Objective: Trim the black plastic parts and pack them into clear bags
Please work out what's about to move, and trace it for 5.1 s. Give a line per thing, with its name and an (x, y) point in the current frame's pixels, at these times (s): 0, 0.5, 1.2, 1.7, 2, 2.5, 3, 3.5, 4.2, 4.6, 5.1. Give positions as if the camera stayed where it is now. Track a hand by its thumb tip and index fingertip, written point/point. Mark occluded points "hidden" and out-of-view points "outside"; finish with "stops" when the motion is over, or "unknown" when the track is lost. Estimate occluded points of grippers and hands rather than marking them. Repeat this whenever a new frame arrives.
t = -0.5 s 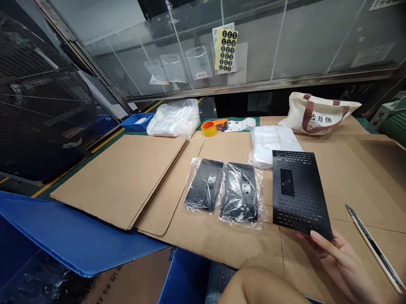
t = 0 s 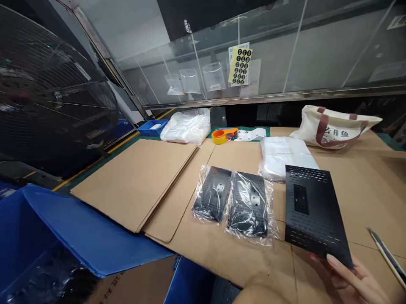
black perforated plastic panel: (314, 211) (321, 206) (294, 245) (308, 251) (310, 233) (310, 232) (293, 230) (298, 220) (386, 219) (371, 214) (361, 214)
right hand: (329, 253)/(322, 243) (334, 249)/(331, 239) (367, 235)/(338, 236) (376, 253)/(359, 247) (383, 248)/(359, 236) (395, 250)/(359, 236) (366, 272)/(346, 248) (372, 265)/(348, 240) (393, 266)/(390, 260) (380, 261)/(376, 254) (371, 258)/(370, 248)

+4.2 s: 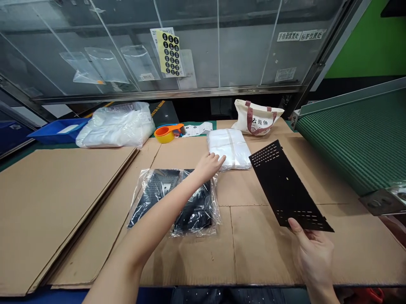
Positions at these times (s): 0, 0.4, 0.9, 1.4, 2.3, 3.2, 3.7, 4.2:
black perforated plastic panel: (285, 186) (279, 184) (273, 186) (259, 181) (255, 185) (254, 195) (262, 181) (201, 191)
clear plastic bag: hidden hidden (221, 159) (222, 152) (221, 148) (245, 175) (261, 178) (208, 197)
left hand: (216, 163)/(223, 159) (216, 163)/(219, 164) (219, 160)/(217, 159) (224, 158)/(222, 157) (217, 154)/(213, 155) (248, 189)/(248, 176) (259, 222)/(263, 197) (218, 239)/(228, 242)
right hand: (288, 218)/(289, 214) (282, 218)/(283, 213) (278, 218)/(279, 210) (267, 208)/(265, 204) (267, 213)/(262, 209) (254, 223)/(253, 221) (257, 215)/(255, 221) (219, 226)/(208, 210)

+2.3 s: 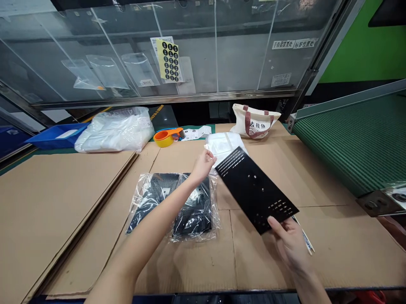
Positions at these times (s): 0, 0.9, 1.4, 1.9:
black perforated plastic panel: (254, 188) (254, 198) (261, 184) (201, 195)
clear plastic bag: (220, 152) (244, 178) (259, 181) (207, 200)
left hand: (216, 158)/(213, 159) (247, 192)/(247, 179) (258, 225)/(262, 200) (218, 243)/(228, 246)
right hand: (267, 216)/(261, 212) (254, 226)/(253, 225) (257, 218)/(254, 225) (218, 230)/(208, 214)

